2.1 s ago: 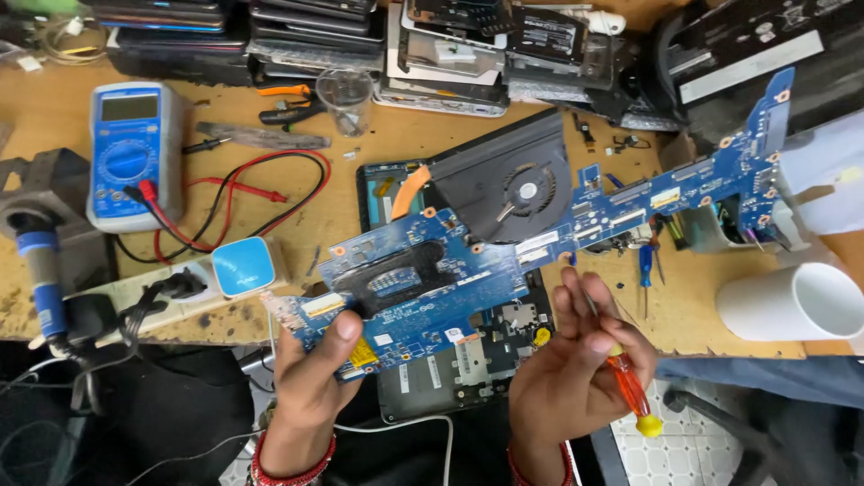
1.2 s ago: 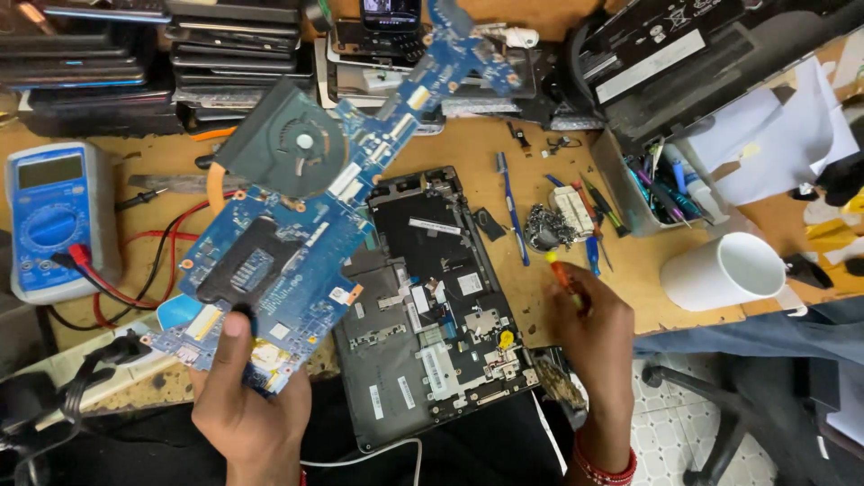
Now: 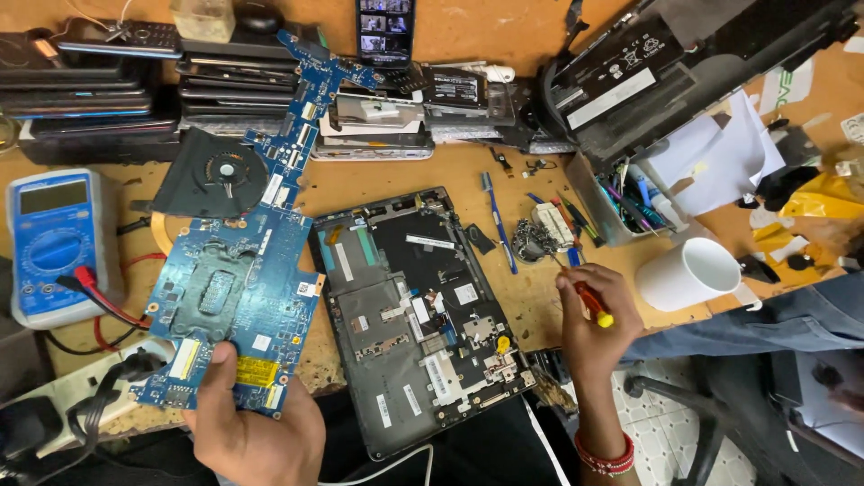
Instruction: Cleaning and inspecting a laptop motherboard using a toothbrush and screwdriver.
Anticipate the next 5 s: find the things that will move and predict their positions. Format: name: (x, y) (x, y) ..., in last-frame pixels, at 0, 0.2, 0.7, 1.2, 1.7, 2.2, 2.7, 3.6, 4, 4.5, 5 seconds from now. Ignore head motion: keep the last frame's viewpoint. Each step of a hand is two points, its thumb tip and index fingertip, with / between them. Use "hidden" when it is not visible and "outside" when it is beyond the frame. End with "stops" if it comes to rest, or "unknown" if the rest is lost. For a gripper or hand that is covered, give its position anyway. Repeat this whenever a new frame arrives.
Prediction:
red and yellow screwdriver: (586, 294) (577, 289) (580, 285) (566, 300) (560, 300) (564, 303) (572, 299) (568, 294) (563, 302) (552, 304) (555, 307)
left hand: (262, 357)/(227, 340) (258, 357)/(233, 351) (259, 352)/(223, 343) (228, 361)/(229, 347) (251, 353)/(226, 348) (230, 362)/(243, 346) (253, 356)/(235, 343) (226, 359)/(213, 331) (226, 360)/(225, 336) (216, 360)/(215, 334) (262, 363)/(231, 345)
right hand: (563, 277)/(571, 272) (550, 271)/(559, 266) (555, 272)/(569, 265) (546, 283)/(544, 273) (538, 285)/(537, 278) (542, 287)/(541, 278) (554, 278)/(557, 271) (566, 276)/(557, 288) (547, 285)/(549, 279) (540, 303)/(531, 290) (545, 308)/(535, 293)

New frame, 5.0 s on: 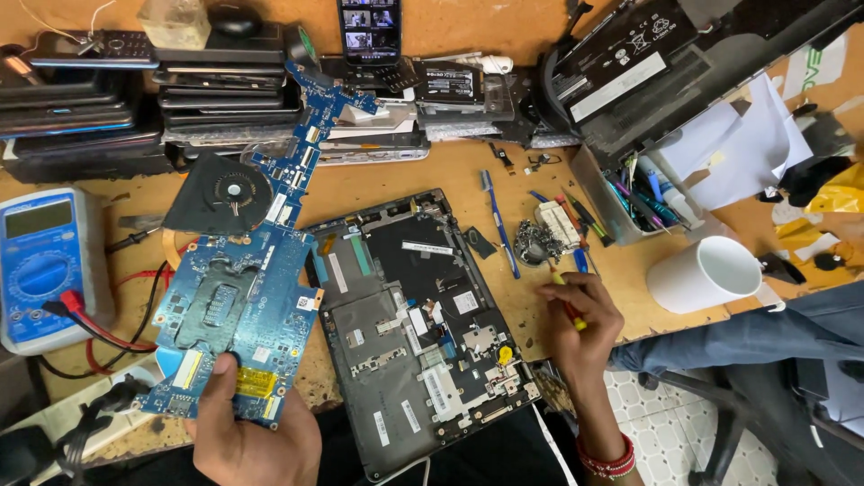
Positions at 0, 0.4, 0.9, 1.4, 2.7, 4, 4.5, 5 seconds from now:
blue laptop motherboard with fan: (257, 240) (251, 240) (261, 239) (262, 234) (328, 237) (379, 254) (367, 247) (335, 251)
red and yellow screwdriver: (567, 302) (563, 318) (528, 305) hidden (506, 341) stops
blue toothbrush: (501, 225) (501, 225) (501, 225) (502, 221) (639, 336) (402, 328) (378, 376) (374, 401)
left hand: (260, 369)/(227, 354) (224, 373)/(228, 357) (216, 366)/(216, 336) (222, 368)/(218, 339) (267, 375)/(251, 336) (267, 365)/(303, 319) (239, 360)/(259, 311) (204, 364)/(228, 315)
right hand: (556, 303)/(546, 288) (550, 312)/(546, 299) (527, 319)/(524, 299) (520, 272)/(532, 274) (592, 308)/(583, 283) (441, 350)/(419, 328) (409, 385)/(389, 356) (413, 391)/(400, 376)

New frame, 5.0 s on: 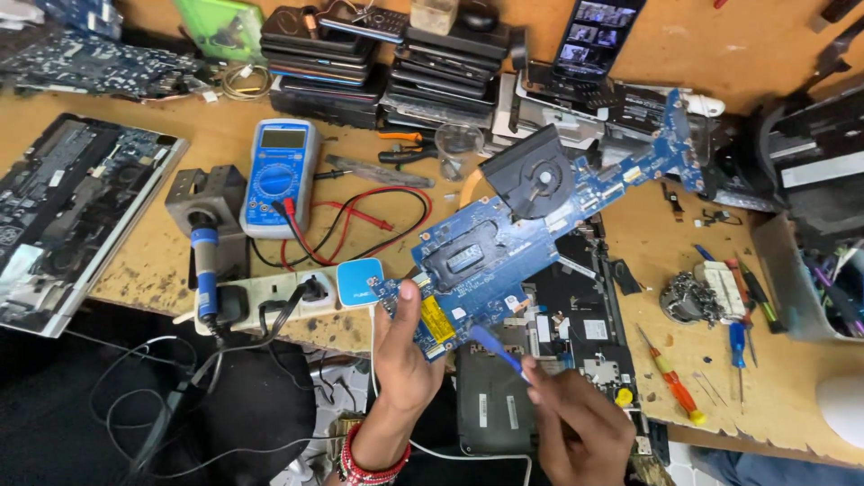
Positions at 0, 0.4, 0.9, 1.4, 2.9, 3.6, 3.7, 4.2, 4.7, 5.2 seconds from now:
blue laptop motherboard with fan: (531, 232) (534, 228) (545, 225) (562, 231) (563, 242) (577, 255) (580, 256) (582, 262) (563, 262) (568, 260)
blue toothbrush: (524, 371) (542, 357) (514, 371) (501, 376) (524, 371) (580, 339) (592, 331) (563, 327) (548, 326) (557, 320)
left hand: (404, 285)/(425, 255) (404, 283)/(443, 261) (418, 286)/(465, 260) (417, 284)/(473, 270) (374, 295)/(449, 262) (385, 307)/(454, 268) (387, 307)/(455, 270) (400, 316)/(471, 282) (408, 320)/(494, 271) (415, 320)/(491, 274)
right hand: (546, 382)/(543, 363) (551, 378)/(540, 344) (524, 386)/(513, 357) (517, 395)/(507, 357) (546, 391)/(532, 353) (579, 362)/(594, 328) (591, 351)/(610, 322) (579, 350)/(590, 315) (560, 344)/(565, 323) (558, 341)/(564, 313)

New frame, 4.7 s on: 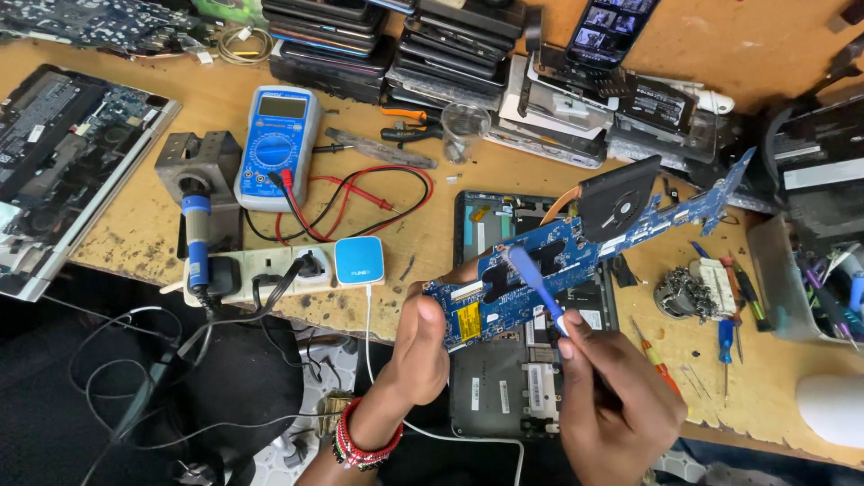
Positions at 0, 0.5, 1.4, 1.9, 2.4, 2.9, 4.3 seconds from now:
blue laptop motherboard with fan: (583, 254) (587, 252) (587, 256) (560, 256) (536, 276) (532, 281) (527, 283)
blue toothbrush: (559, 319) (568, 313) (577, 306) (697, 352) (818, 397) (812, 410) (804, 413)
left hand: (422, 305)/(506, 259) (428, 306)/(502, 262) (420, 292)/(486, 261) (382, 269)/(444, 250) (380, 278)/(387, 249) (404, 281)/(385, 234) (405, 279)/(379, 239)
right hand: (570, 337)/(578, 316) (567, 334)/(577, 306) (581, 327)/(594, 300) (663, 335)/(679, 323) (745, 358)/(769, 335) (733, 367)/(761, 344) (725, 368)/(752, 349)

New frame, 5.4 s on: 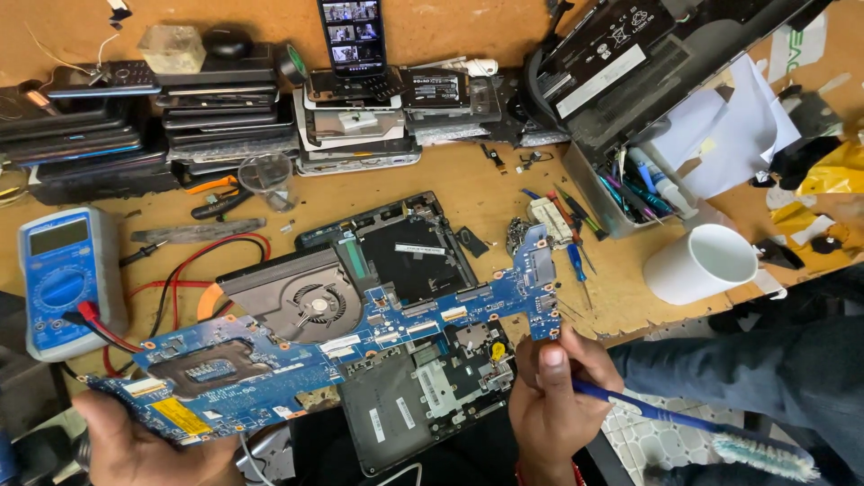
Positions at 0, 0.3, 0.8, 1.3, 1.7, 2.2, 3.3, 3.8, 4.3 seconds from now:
blue laptop motherboard with fan: (300, 354) (297, 353) (331, 337) (323, 304) (222, 288) (193, 315) (184, 341) (184, 332) (212, 312)
blue toothbrush: (661, 414) (658, 412) (656, 362) (596, 308) (483, 343) (425, 391) (470, 351) (465, 357) (494, 355)
left hand: (110, 405)/(157, 351) (95, 402)/(154, 345) (119, 396)/(162, 344) (15, 435)/(157, 300) (193, 461)/(136, 330) (304, 378)/(109, 320) (334, 391)/(320, 345) (339, 378)/(176, 372) (354, 379)/(155, 359)
right hand: (553, 356)/(564, 334) (548, 351)/(561, 329) (581, 331)/(562, 316) (524, 300)/(513, 276) (411, 370)/(414, 334) (368, 455)/(361, 404) (405, 418)/(389, 370) (398, 414)/(386, 360) (412, 414)/(416, 372)

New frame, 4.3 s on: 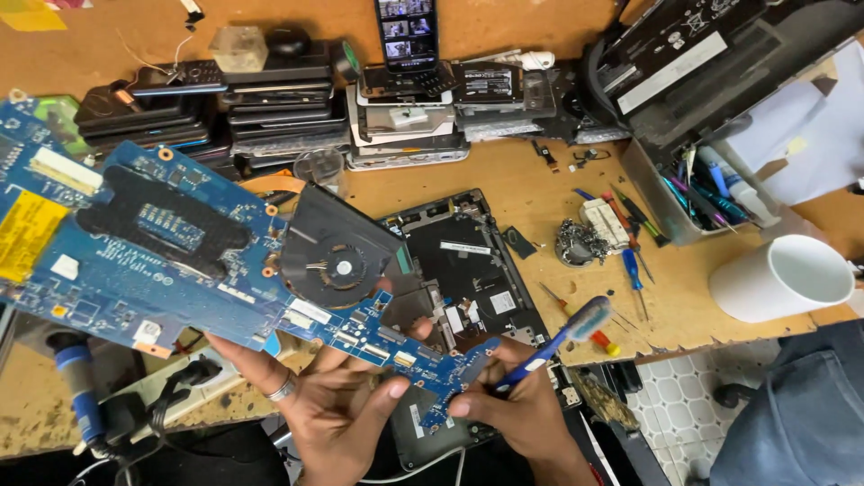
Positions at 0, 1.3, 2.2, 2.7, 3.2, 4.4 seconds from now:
blue laptop motherboard with fan: (274, 294) (183, 307) (187, 308) (212, 301) (235, 292) (255, 271)
blue toothbrush: (540, 356) (502, 318) (479, 339) (464, 331) (451, 350) (452, 348)
left hand: (399, 368)/(225, 334) (344, 346)/(162, 345) (342, 345)/(160, 349) (355, 342)/(175, 342) (371, 343)/(196, 328) (366, 340)/(210, 304)
right hand: (454, 407)/(459, 366) (486, 350)/(491, 308) (489, 345)/(491, 326) (479, 338)/(483, 321) (469, 348)/(469, 331) (466, 355)/(464, 337)

